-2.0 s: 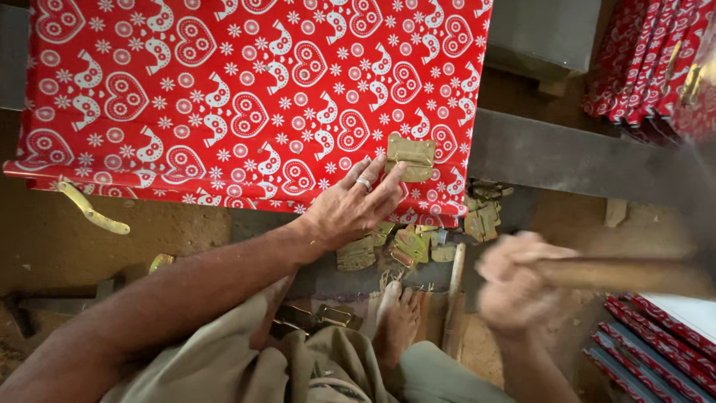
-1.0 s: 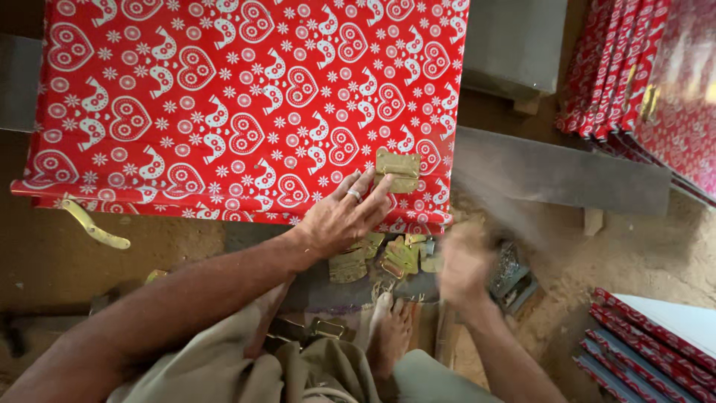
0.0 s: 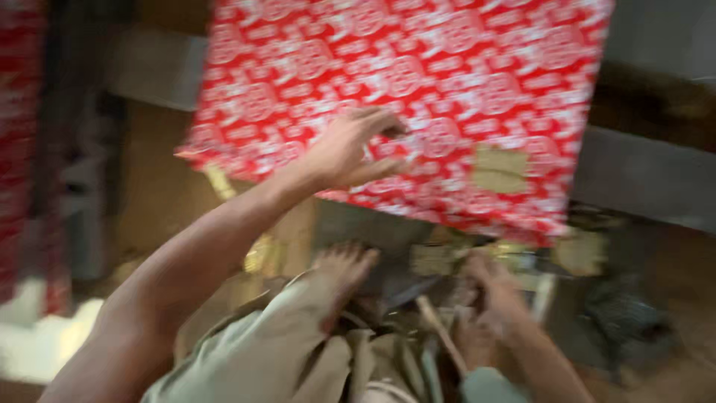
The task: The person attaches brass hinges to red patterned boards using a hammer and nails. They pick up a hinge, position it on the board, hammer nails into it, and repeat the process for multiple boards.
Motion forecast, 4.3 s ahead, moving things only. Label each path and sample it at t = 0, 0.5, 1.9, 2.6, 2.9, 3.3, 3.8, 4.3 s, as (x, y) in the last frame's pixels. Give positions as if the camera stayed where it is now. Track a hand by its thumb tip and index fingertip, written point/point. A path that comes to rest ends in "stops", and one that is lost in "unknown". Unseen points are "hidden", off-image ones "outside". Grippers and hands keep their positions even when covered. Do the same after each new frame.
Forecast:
red patterned board: (397, 95) (413, 99) (513, 90) stops
brass hinge: hidden hidden hidden (361, 205) (287, 193) (249, 47) (410, 115) (397, 128)
left hand: (399, 172)/(398, 132) (269, 177)/(289, 153) (397, 234)/(407, 220) (367, 205)/(368, 190) (281, 200)/(284, 191) (282, 69)/(266, 56) (397, 155)/(412, 87) (383, 152)/(385, 120)
right hand: (469, 266)/(468, 273) (538, 240)/(548, 259) (598, 305)/(608, 298) (632, 309)/(631, 307) (659, 323)/(647, 313) (620, 308)/(613, 299) (587, 284)/(574, 282) (577, 298)/(562, 296)

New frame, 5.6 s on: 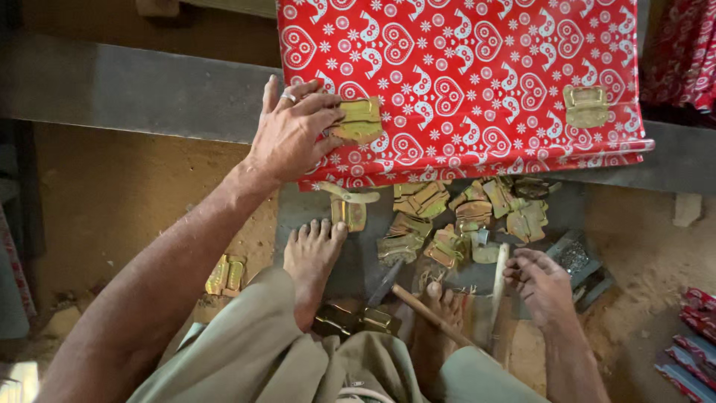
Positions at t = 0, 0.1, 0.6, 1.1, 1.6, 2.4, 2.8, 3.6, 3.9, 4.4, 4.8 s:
red patterned board: (461, 76) (461, 76) (461, 76) (440, 66) (484, 45) (373, 90) stops
wooden-handled hammer: (421, 309) (421, 309) (421, 309) (421, 309) (421, 309) (421, 299) (441, 175) (454, 148) (433, 146) (570, 189) (715, 275)
brass hinge: (357, 120) (357, 121) (356, 118) (363, 98) (399, 14) (344, 122) stops
left hand: (342, 146)/(339, 117) (341, 145)/(341, 115) (360, 221)/(360, 142) (370, 165)/(372, 129) (345, 110)/(369, 58) (345, 181)/(361, 156) (362, 146)/(362, 143) (364, 140)/(368, 136) (362, 142)/(375, 135) (361, 140)/(367, 132) (362, 139)/(370, 131)
right hand: (522, 259)/(516, 254) (520, 262)/(514, 256) (555, 282)/(546, 273) (425, 228)/(416, 228) (390, 133)/(392, 124) (440, 316)/(457, 315) (461, 231)/(473, 232) (445, 201)/(459, 205) (445, 202)/(452, 219) (444, 209)/(450, 209) (650, 255)/(615, 244)

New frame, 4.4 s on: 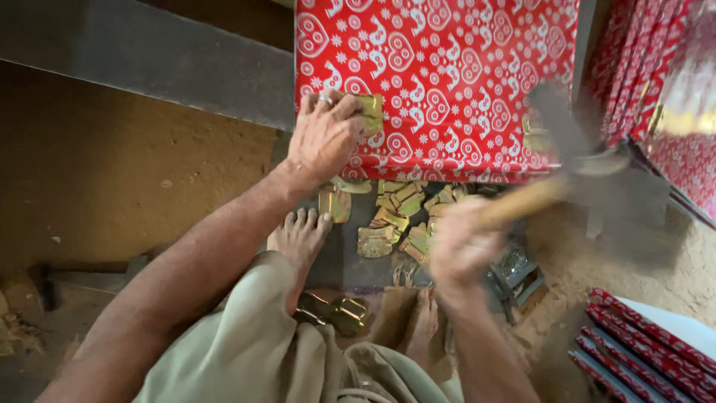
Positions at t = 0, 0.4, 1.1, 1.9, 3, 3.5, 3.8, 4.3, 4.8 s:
red patterned board: (436, 78) (436, 78) (436, 78) (462, 74) (458, 89) (449, 86) stops
wooden-handled hammer: (543, 190) (662, 244) (412, 173) (394, 305) (397, 302) (398, 277) (416, 171) (395, 158) (405, 152)
left hand: (357, 136)/(362, 129) (358, 134)/(366, 128) (359, 133)/(367, 128) (321, 168)/(343, 118) (335, 168)/(354, 124) (352, 145)/(351, 112) (355, 126)/(352, 116) stops
right hand: (432, 204)/(434, 206) (606, 239)/(578, 232) (412, 211)/(421, 220) (381, 247)/(381, 249) (386, 288)/(397, 276) (413, 296)/(418, 292) (422, 214)/(429, 214) (412, 193)/(423, 197) (417, 195)/(423, 206)

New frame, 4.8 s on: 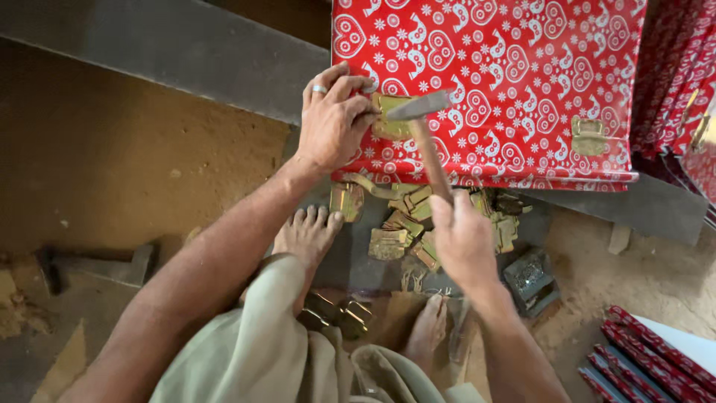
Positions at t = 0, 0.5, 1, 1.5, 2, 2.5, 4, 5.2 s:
red patterned board: (484, 81) (484, 81) (484, 81) (484, 81) (484, 81) (506, 101) (473, 82) (473, 82)
wooden-handled hammer: (428, 154) (530, 213) (517, 221) (399, 290) (406, 297) (415, 305) (443, 189) (457, 158)
brass hinge: (395, 116) (395, 116) (395, 116) (395, 116) (395, 116) (428, 49) (375, 141) (375, 141)
left hand: (372, 121)/(371, 112) (359, 116)/(374, 108) (361, 117)/(376, 110) (392, 117)/(391, 94) (363, 199)/(395, 150) (405, 167)/(436, 119) (349, 205)/(377, 158) (342, 197)/(378, 157)
right hand: (436, 200)/(441, 211) (422, 201)/(428, 202) (445, 208)/(447, 207) (428, 303)/(430, 306) (383, 267)/(375, 261) (401, 204)/(400, 203) (456, 240)/(457, 238) (462, 203)/(447, 225)

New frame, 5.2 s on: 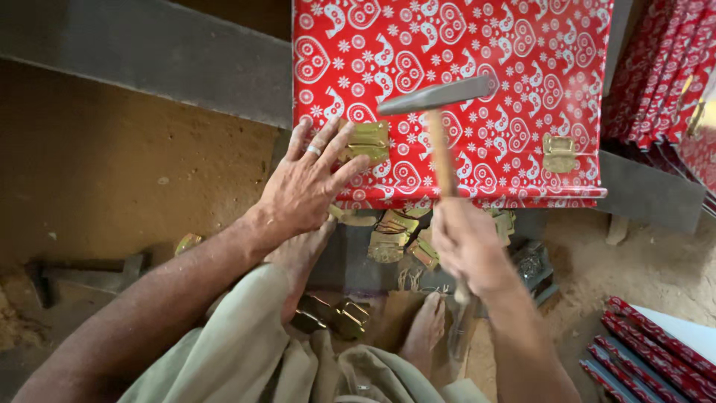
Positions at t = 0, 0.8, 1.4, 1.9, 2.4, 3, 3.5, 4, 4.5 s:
red patterned board: (450, 92) (450, 92) (450, 92) (535, 67) (524, 34) (527, 38) (465, 92) (460, 96) (460, 96)
wooden-handled hammer: (442, 157) (674, 256) (402, 280) (402, 308) (402, 308) (402, 308) (402, 308) (395, 292) (426, 170)
brass hinge: (365, 143) (365, 143) (365, 143) hidden hidden hidden (417, 126) (390, 143) (390, 143)
left hand: (333, 198)/(367, 156) (338, 198)/(364, 155) (353, 193)/(361, 162) (460, 165)/(498, 122) (525, 161)/(554, 123) (556, 171)/(586, 116) (396, 202)/(435, 164) (370, 202)/(384, 185) (370, 199)/(381, 182)
right hand: (453, 200)/(440, 222) (633, 250)/(599, 245) (418, 304)/(424, 305) (412, 230)/(407, 227) (394, 156)/(391, 149) (369, 130)/(373, 118) (414, 245)/(419, 232) (428, 314)/(436, 309) (437, 209)/(442, 210)

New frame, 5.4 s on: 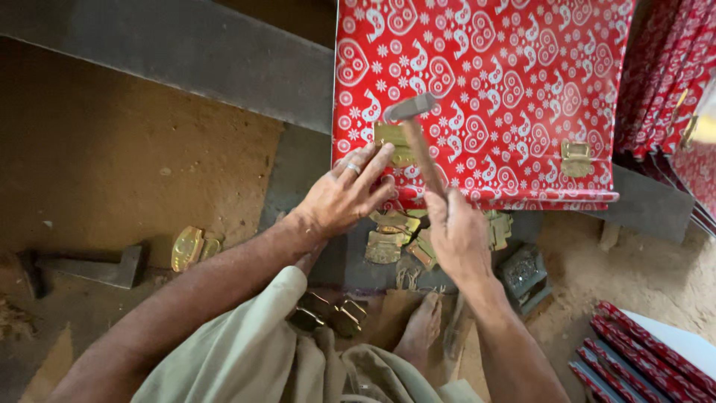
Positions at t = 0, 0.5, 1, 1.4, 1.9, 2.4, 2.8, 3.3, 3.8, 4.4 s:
red patterned board: (479, 95) (479, 95) (479, 95) (479, 95) (479, 95) (575, 68) (527, 62) (527, 44) outside outside
wooden-handled hammer: (424, 157) (593, 203) (655, 253) (506, 150) (511, 280) (419, 317) stops
brass hinge: (397, 143) (397, 143) (397, 143) (397, 143) (397, 143) (406, 149) (384, 142) (357, 115) (399, 14) outside
left hand: (376, 198)/(387, 179) (371, 197)/(386, 180) (374, 195)/(388, 176) (376, 194)/(389, 176) (392, 200)/(403, 162) (416, 176)/(414, 163) (383, 264)/(381, 249) (357, 235)/(350, 206) (390, 144)/(398, 114) (655, 122)/(662, 128)
right hand: (431, 198)/(441, 208) (509, 217)/(496, 213) (496, 198)/(484, 208) (453, 195)/(456, 195) (510, 316)/(509, 298) (504, 253)/(492, 262) (530, 205)/(515, 215) (553, 213)/(534, 222) (576, 249)/(566, 267) (628, 266)/(600, 282)

